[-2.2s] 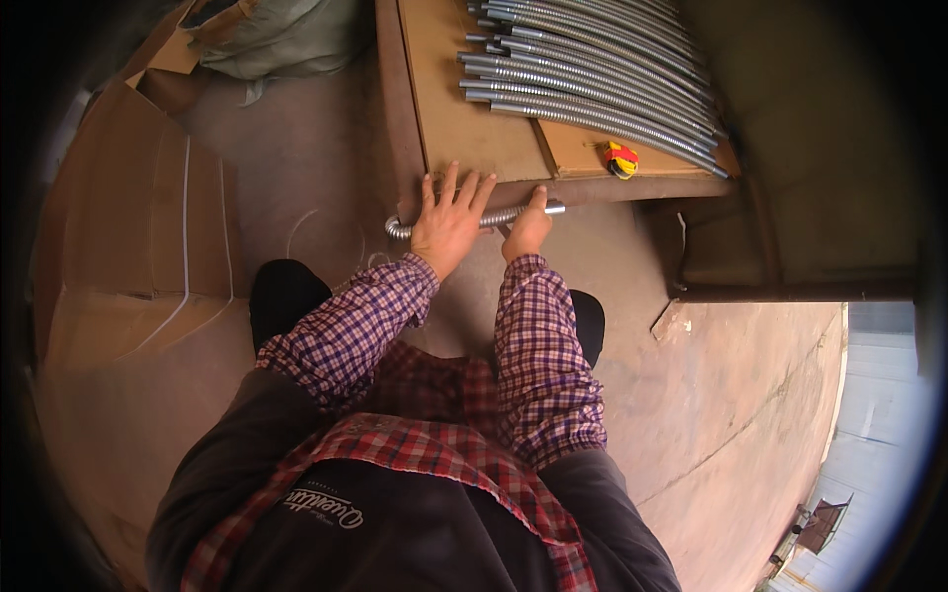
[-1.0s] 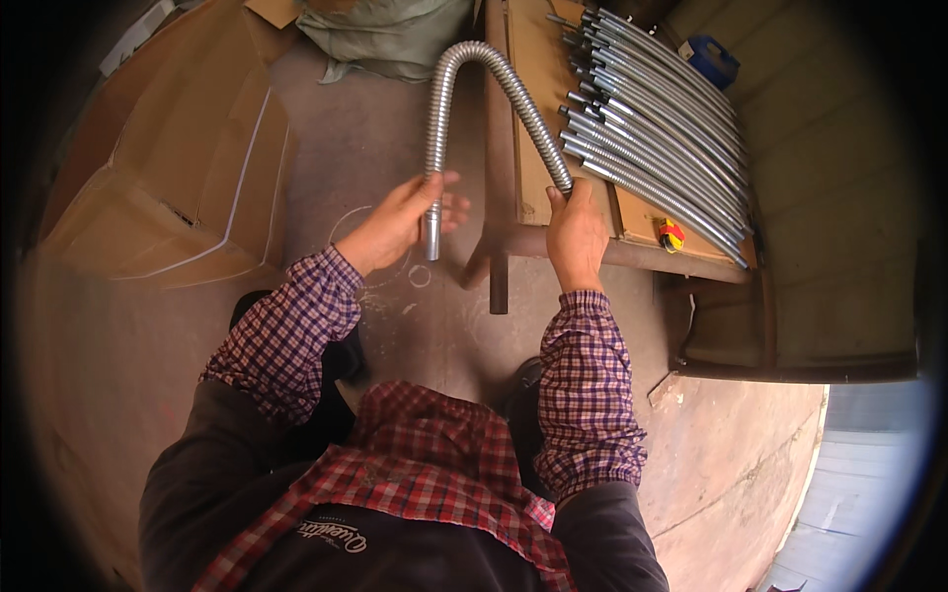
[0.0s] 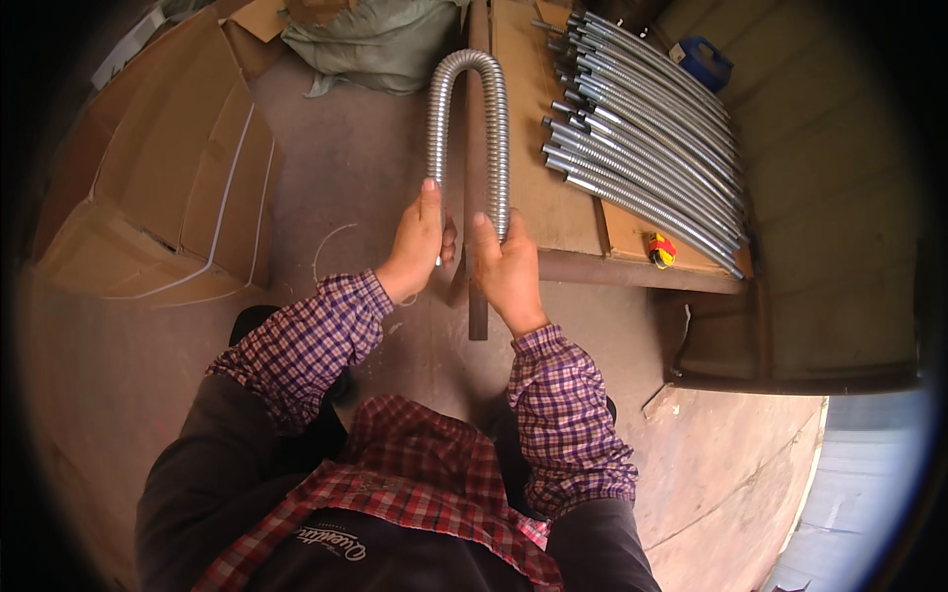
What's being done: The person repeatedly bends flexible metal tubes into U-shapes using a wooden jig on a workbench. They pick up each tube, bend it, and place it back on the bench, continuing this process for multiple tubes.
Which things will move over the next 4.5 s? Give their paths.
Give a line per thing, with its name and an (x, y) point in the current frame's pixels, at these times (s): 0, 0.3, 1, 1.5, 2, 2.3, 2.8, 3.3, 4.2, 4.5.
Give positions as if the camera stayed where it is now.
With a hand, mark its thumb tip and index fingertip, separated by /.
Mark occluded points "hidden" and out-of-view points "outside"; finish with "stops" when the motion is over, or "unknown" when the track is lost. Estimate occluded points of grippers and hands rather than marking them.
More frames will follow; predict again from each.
corrugated silver metal tube: (659, 219) (659, 219) (659, 219) (659, 219) (673, 227) (689, 190) (513, 258) (464, 264) (449, 260) (408, 221)
left hand: (428, 179)/(446, 217) (433, 189)/(441, 228) (369, 131)/(393, 144) (554, 196)/(566, 175) (586, 187)/(586, 177) (553, 172)/(539, 153) (416, 254)/(410, 235) (448, 265)/(444, 254) (455, 268)/(443, 257) (386, 231)/(376, 226)
right hand: (475, 217)/(488, 221) (472, 215)/(478, 229) (479, 220)/(473, 222) (498, 263)/(499, 260) (514, 264)/(507, 265) (582, 213)/(579, 218) (637, 271)/(621, 263) (581, 258)/(566, 262) (588, 254)/(571, 257) (597, 211)/(578, 217)

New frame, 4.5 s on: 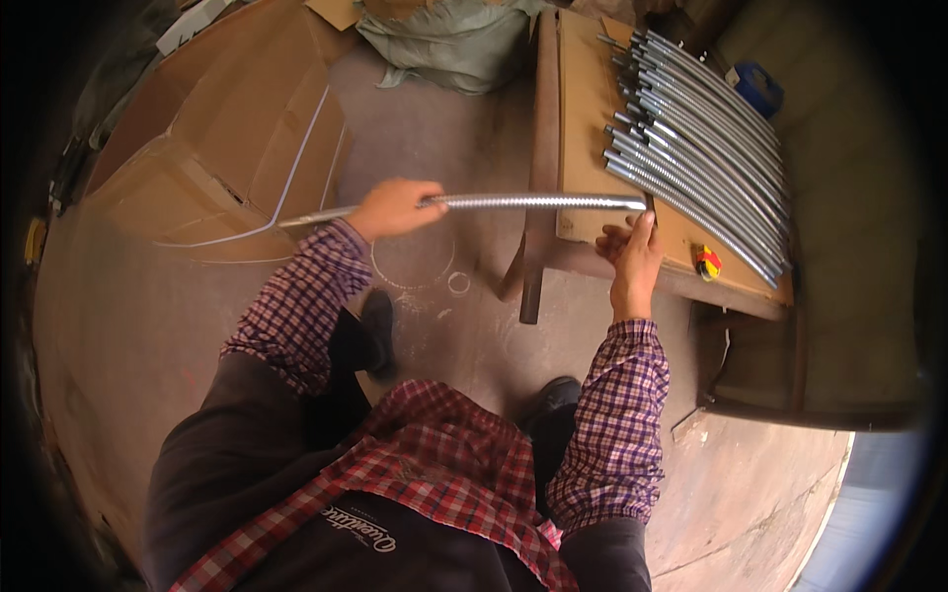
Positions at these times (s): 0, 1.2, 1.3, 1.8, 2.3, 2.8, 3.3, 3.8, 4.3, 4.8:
corrugated silver metal tube: (462, 201) (519, 251) (519, 251) (519, 254) (507, 255) (496, 296) (552, 300) (513, 263) (505, 263) (524, 287)
left hand: (440, 211)/(431, 207) (514, 257)/(499, 250) (515, 258)/(502, 251) (521, 262)/(505, 255) (528, 264)/(517, 257) (517, 305)/(515, 282) (585, 299)/(590, 289) (585, 282)/(620, 248) (586, 298)/(608, 249) (544, 287)/(549, 268)
right hand: (645, 211)/(627, 217) (626, 195)/(604, 201) (623, 195)/(602, 201) (579, 181)/(564, 194) (356, 254)/(366, 234) (543, 269)/(553, 290) (652, 312)/(670, 303) (654, 282)/(646, 282) (644, 276)/(631, 281) (651, 280)/(642, 286)

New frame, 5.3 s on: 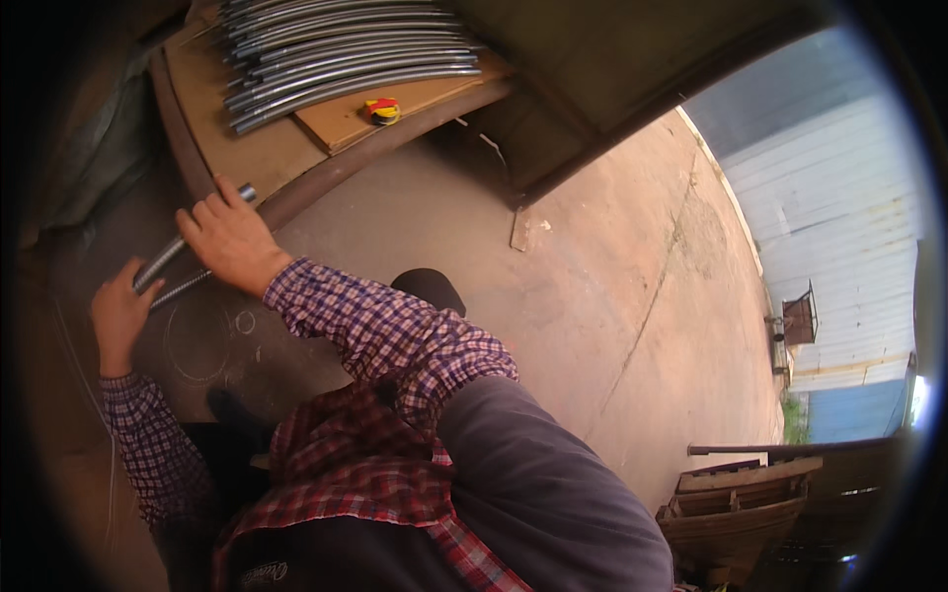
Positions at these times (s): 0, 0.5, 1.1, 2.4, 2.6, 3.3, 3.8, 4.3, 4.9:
corrugated silver metal tube: (130, 296) (137, 125) (137, 120) hidden hidden hidden hidden hidden hidden
corrugated silver metal tube: (353, 86) (353, 86) (353, 86) (353, 86) (353, 86) (353, 86) (336, 71) (234, 241) (232, 267)
left hand: (155, 280)/(142, 261) (152, 240)/(186, 236) (192, 237)/(197, 256) (72, 252)/(82, 245) unknown
right hand: (205, 238)/(199, 214) (243, 174)/(254, 162) (220, 189)/(246, 194) (247, 160)/(244, 182) (235, 181)/(234, 192) (231, 228)/(239, 219) (271, 142)/(279, 139) (342, 149)/(335, 159) (330, 179)/(327, 189)

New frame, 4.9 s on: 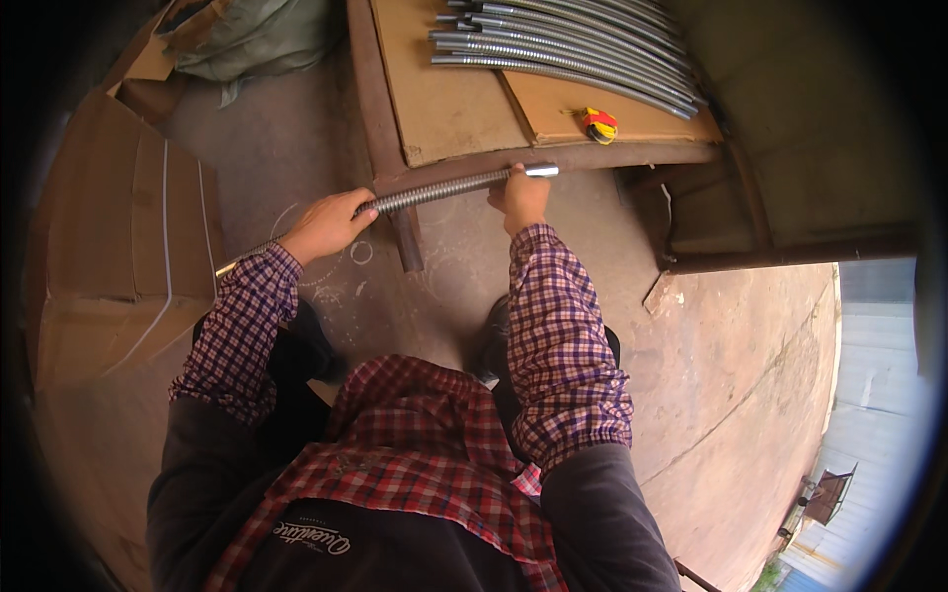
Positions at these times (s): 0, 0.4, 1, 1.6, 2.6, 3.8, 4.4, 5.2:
corrugated silver metal tube: (379, 206) (374, 206) (246, 222) (301, 223) (384, 195) (379, 229) (379, 208) (368, 204)
left hand: (373, 213)/(367, 205) (378, 214)/(369, 205) (251, 226)/(249, 227) (316, 226)/(307, 223) (394, 196)/(384, 190) (431, 217)/(419, 208) (473, 204)/(479, 151) (426, 194)/(429, 166)
right hand: (517, 165)/(508, 173) (521, 162)/(513, 169) (543, 109)/(528, 120) (520, 102)/(511, 110) (339, 122)/(348, 123) (449, 196)/(444, 229) (544, 166)/(525, 172) (528, 142)/(571, 146)

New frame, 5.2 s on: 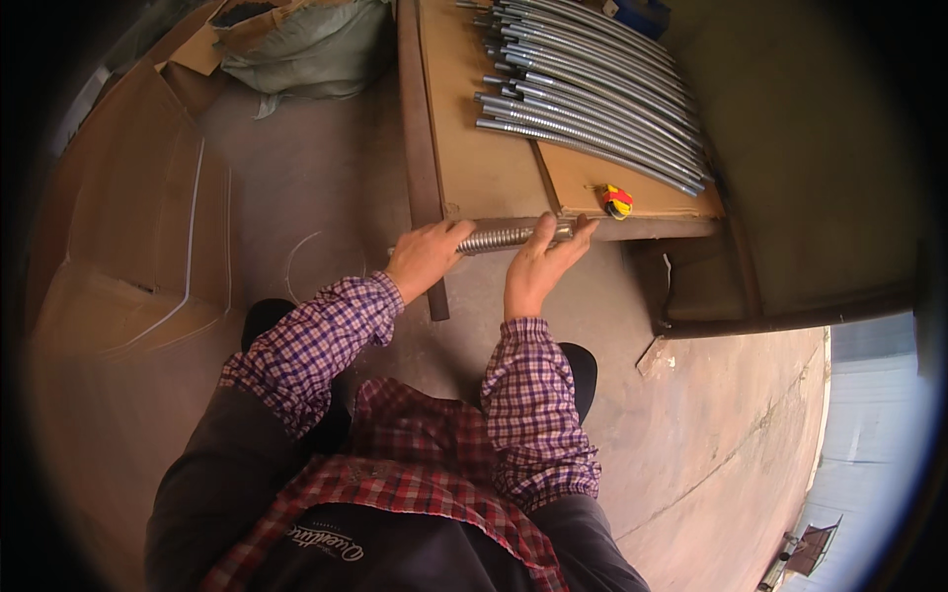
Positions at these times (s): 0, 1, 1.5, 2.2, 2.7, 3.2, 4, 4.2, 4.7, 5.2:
corrugated silver metal tube: (403, 252) (365, 50) (411, 60) (420, 60) (268, 13) hidden hidden hidden hidden hidden
corrugated silver metal tube: (592, 149) (592, 149) (592, 149) (592, 149) (592, 149) (592, 149) (618, 169) (618, 178) (542, 205) (412, 257)
left hand: (457, 251)/(463, 226) (324, 190)/(385, 211) (422, 232)/(412, 223) (402, 200)/(414, 230) (272, 146)/(300, 163) (358, 167)/(347, 155) (503, 141)/(506, 115) (498, 133)/(491, 116) (343, 207)/(338, 190) (395, 262)/(387, 250)
right hand: (558, 219)/(592, 224) (457, 184)/(466, 186) (440, 204)/(437, 254) (462, 181)/(461, 195) (468, 192)/(469, 178) (434, 243)/(446, 223) (438, 261)/(448, 256) (442, 259)/(451, 252) (666, 214)/(641, 190) (527, 220)/(513, 227)

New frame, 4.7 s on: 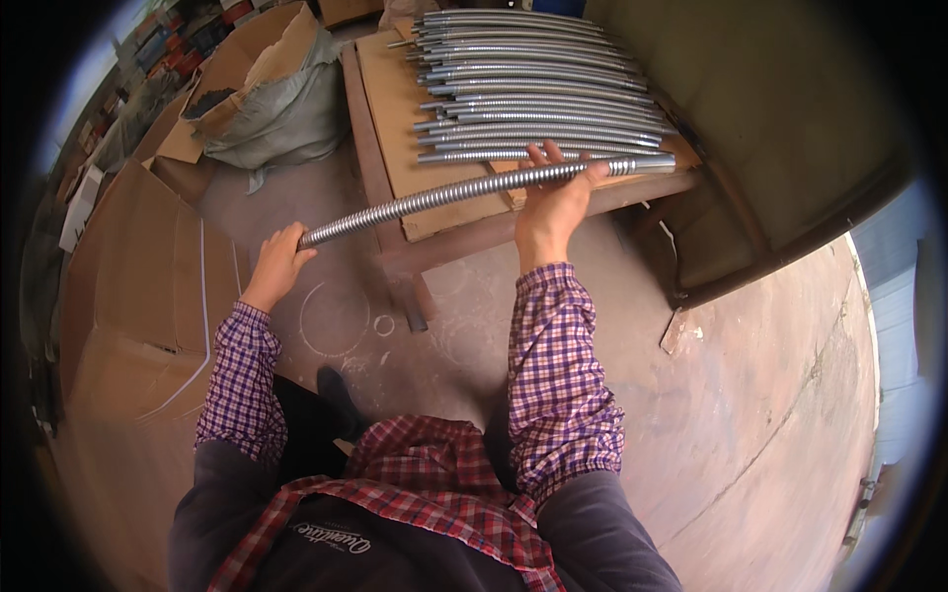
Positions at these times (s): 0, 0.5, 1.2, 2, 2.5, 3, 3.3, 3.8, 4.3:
corrugated silver metal tube: (452, 194) (376, 278) (390, 273) (380, 277) (242, 319) (275, 310) (364, 279) (376, 270) (391, 269)
left hand: (315, 250)/(307, 237) (372, 289)/(364, 279) (388, 280)/(381, 278) (384, 281)/(379, 276) (242, 322)/(240, 331) (304, 307)/(300, 303) (380, 282)/(374, 279) (392, 275)/(385, 272) (409, 271)/(401, 262)
right hand: (598, 166)/(577, 154) (486, 221)/(479, 232) (491, 231)/(479, 244) (493, 226)/(485, 239) (480, 167)/(481, 182) (448, 164)/(450, 181) (435, 171)/(437, 189) (385, 204)/(394, 218) (304, 270)/(311, 264)

